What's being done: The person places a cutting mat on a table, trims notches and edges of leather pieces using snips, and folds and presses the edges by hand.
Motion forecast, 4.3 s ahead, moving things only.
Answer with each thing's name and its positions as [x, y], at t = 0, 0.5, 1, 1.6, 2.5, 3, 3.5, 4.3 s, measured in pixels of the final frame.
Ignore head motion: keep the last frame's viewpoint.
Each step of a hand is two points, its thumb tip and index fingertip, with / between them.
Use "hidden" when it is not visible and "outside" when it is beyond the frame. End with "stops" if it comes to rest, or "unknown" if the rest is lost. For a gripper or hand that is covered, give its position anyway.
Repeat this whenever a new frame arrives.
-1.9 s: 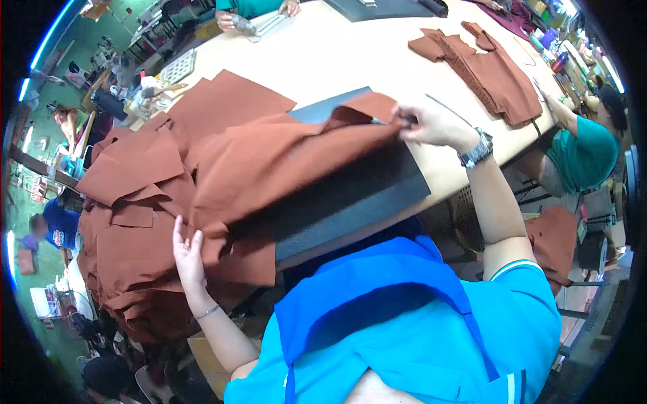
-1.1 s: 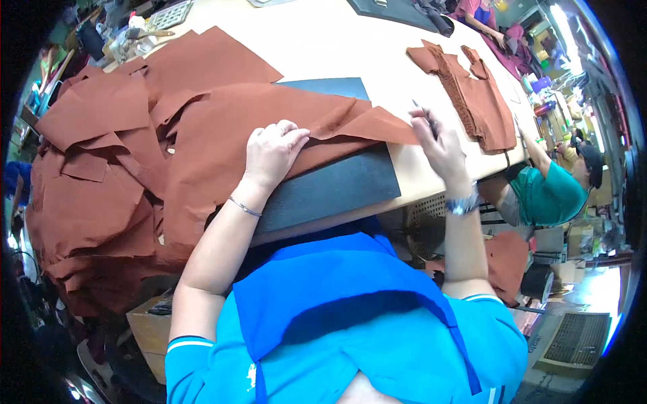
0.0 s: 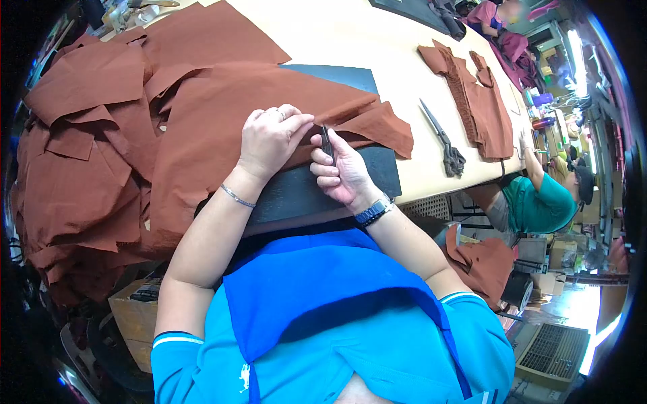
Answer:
brown leather panel with curved cutout: [240, 122] [238, 123] [245, 110] [255, 132] [282, 106] [251, 125] [263, 169] [297, 178]
small black thread snips: [327, 144] [327, 146] [315, 106] [303, 68] [381, 90] [429, 110] stops
right hand: [335, 129]/[315, 139] [334, 130]/[316, 143] [341, 103]/[329, 113] [296, 75]/[307, 68] [383, 105]/[387, 100] [358, 178]/[368, 143] [399, 164]/[390, 147] [369, 157]/[359, 144]

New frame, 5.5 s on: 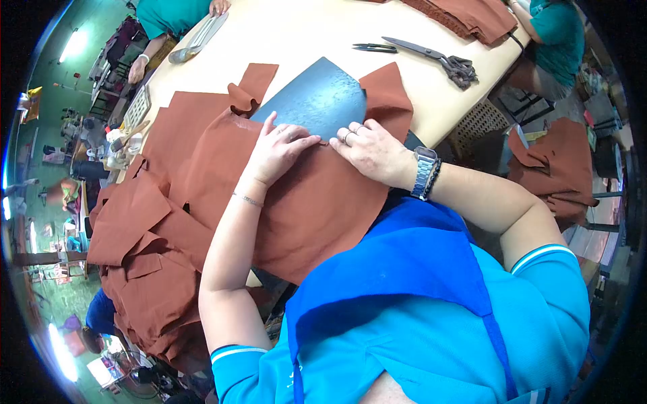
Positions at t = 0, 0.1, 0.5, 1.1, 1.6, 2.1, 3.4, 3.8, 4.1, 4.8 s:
brown leather panel with curved cutout: [301, 197] [299, 198] [296, 198] [296, 194] [350, 164] [351, 162] [348, 190] [349, 195] [346, 198] [333, 205]
left hand: [298, 143]/[314, 140] [291, 141]/[304, 138] [285, 139]/[295, 137] [273, 146]/[265, 135] [349, 201]/[327, 156] [314, 151]/[305, 137] [297, 190]/[296, 183] [284, 197]/[286, 190] [274, 205]/[279, 200] [255, 209]/[262, 204]
right hand: [350, 152]/[337, 140] [349, 153]/[336, 140] [342, 153]/[324, 139] [376, 157]/[381, 148] [351, 99]/[342, 83] [338, 125]/[324, 108] [330, 187]/[309, 150] [315, 201]/[300, 175] [317, 209]/[294, 183] [316, 224]/[283, 193]

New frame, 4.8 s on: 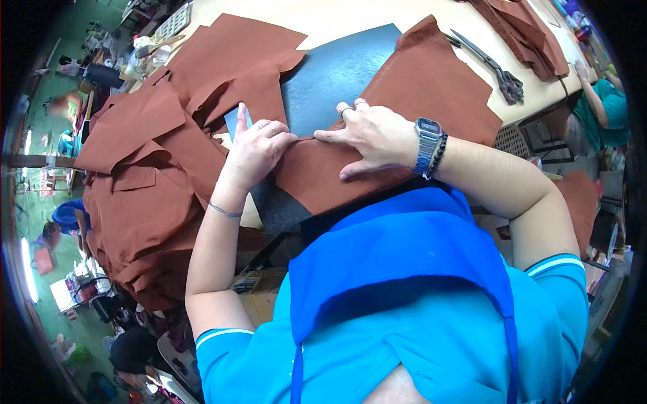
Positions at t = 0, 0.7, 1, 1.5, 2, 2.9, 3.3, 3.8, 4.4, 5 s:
brown leather panel with curved cutout: [369, 162] [370, 156] [364, 155] [347, 152] [222, 271] [260, 322] [267, 330] [266, 330] [248, 321] [265, 309]
left hand: [283, 142]/[293, 139] [290, 144]/[299, 136] [331, 171]/[320, 145] [306, 186]/[280, 179] [145, 337]/[142, 317] [241, 285]/[238, 290] [245, 293]/[240, 298] [227, 281]/[222, 294] [190, 316]/[179, 329] [235, 291]/[225, 292]
right hand: [346, 175]/[321, 132] [349, 177]/[332, 127] [361, 151]/[358, 107] [350, 154]/[345, 111] [356, 103]/[347, 75] [360, 106]/[353, 86] [360, 106]/[354, 86] [359, 105]/[353, 84] [312, 116]/[296, 94] [312, 127]/[302, 112]

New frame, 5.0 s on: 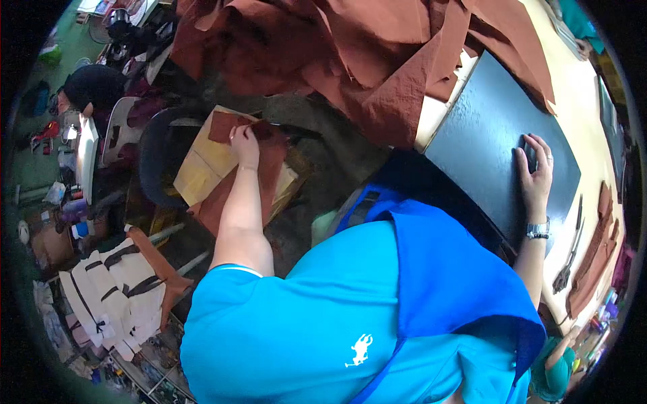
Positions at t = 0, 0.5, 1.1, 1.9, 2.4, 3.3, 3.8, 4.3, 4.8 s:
brown leather panel with curved cutout: [258, 177] [237, 191] [255, 180] stops
taped cardboard box: [231, 170] [231, 170] [227, 168] [248, 171] [256, 176] [257, 182] [230, 162] stops
dark round-backed chair: [158, 154] [158, 154] [158, 154] [158, 154] [158, 154] [158, 154] [158, 154] [158, 154] [166, 128]
brown leather panel: hidden hidden hidden hidden hidden hidden [319, 74] [340, 142] [339, 147]
left hand: [251, 132]/[241, 123] [218, 162]/[219, 157] [219, 125]/[202, 124] [215, 134]/[211, 134] [225, 131]/[227, 132] [217, 130]/[221, 129] [187, 101]/[190, 96] [168, 107]/[155, 104] [178, 97]/[162, 101]
right hand: [520, 151]/[527, 137] [521, 151]/[527, 137] [380, 121]/[360, 94] [331, 83]/[314, 58] [353, 86]/[327, 59] [354, 86]/[332, 61] [320, 98]/[291, 67] [394, 130]/[374, 123] [373, 129]/[356, 118]

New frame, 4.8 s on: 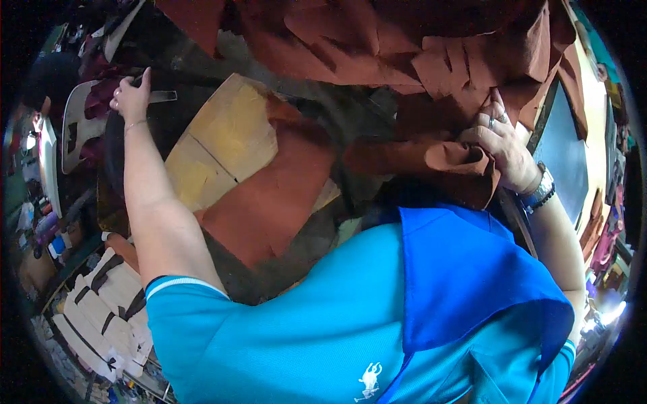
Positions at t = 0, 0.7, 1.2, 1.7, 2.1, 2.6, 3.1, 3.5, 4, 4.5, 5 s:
brown leather panel with curved cutout: [275, 192] [275, 192] [267, 179] [268, 188] stops
dark round-backed chair: [136, 116] [142, 162] [142, 162] [142, 162] [134, 142] [130, 134] [130, 147] [134, 144] [133, 147] [134, 142] [133, 134]
brown leather panel: [435, 167] [479, 173] [492, 178] [479, 166] [472, 155] [475, 159] [470, 162] [474, 167] [471, 164] [472, 169] [474, 171]
left hand: [150, 71]/[127, 80] [334, 196]/[331, 174] [330, 169]/[325, 141] [324, 193]/[324, 190] [275, 209]/[282, 203] [284, 195]/[293, 188] [302, 163]/[314, 150] [313, 145]/[327, 131] [314, 154]/[330, 138] [315, 146]/[334, 131] [317, 144]/[339, 128]
right hand: [478, 155]/[465, 139] [516, 158]/[508, 139] [517, 178]/[526, 158] [514, 168]/[529, 141] [520, 163]/[530, 136] [522, 164]/[528, 138] [519, 170]/[526, 145] [522, 171]/[526, 152] stops

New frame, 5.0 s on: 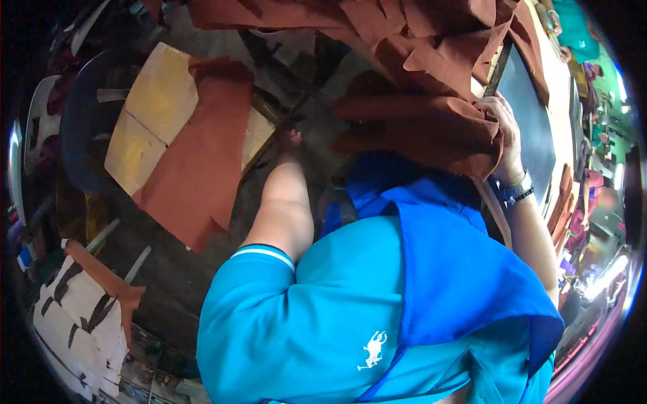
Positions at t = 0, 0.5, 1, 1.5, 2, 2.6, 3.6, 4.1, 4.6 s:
brown leather panel with curved cutout: [204, 157] [204, 157] [204, 157] [204, 157] [204, 157] [218, 165] [164, 148] [181, 159] [216, 179]
taped cardboard box: [174, 123] [174, 123] [166, 125] [164, 126] [170, 118] [201, 152] stops
brown leather panel: [425, 129] [426, 131] [428, 129] [428, 129] [426, 125] [434, 129] [434, 130] [496, 143] [496, 146]
left hand: [262, 130]/[285, 114] [254, 146]/[274, 121] [239, 149]/[260, 126] [233, 145]/[244, 137] [262, 140]/[272, 141] [193, 97]/[184, 98] [210, 107]/[166, 101] [212, 115]/[165, 109] [350, 123]/[349, 76]
right hand: [481, 124]/[477, 105] [480, 126]/[478, 106] [480, 127]/[477, 105] [476, 127]/[479, 104] [484, 124]/[478, 105] [480, 124]/[483, 106] [483, 127]/[482, 109] [542, 143]/[538, 120] [547, 182]/[550, 169]

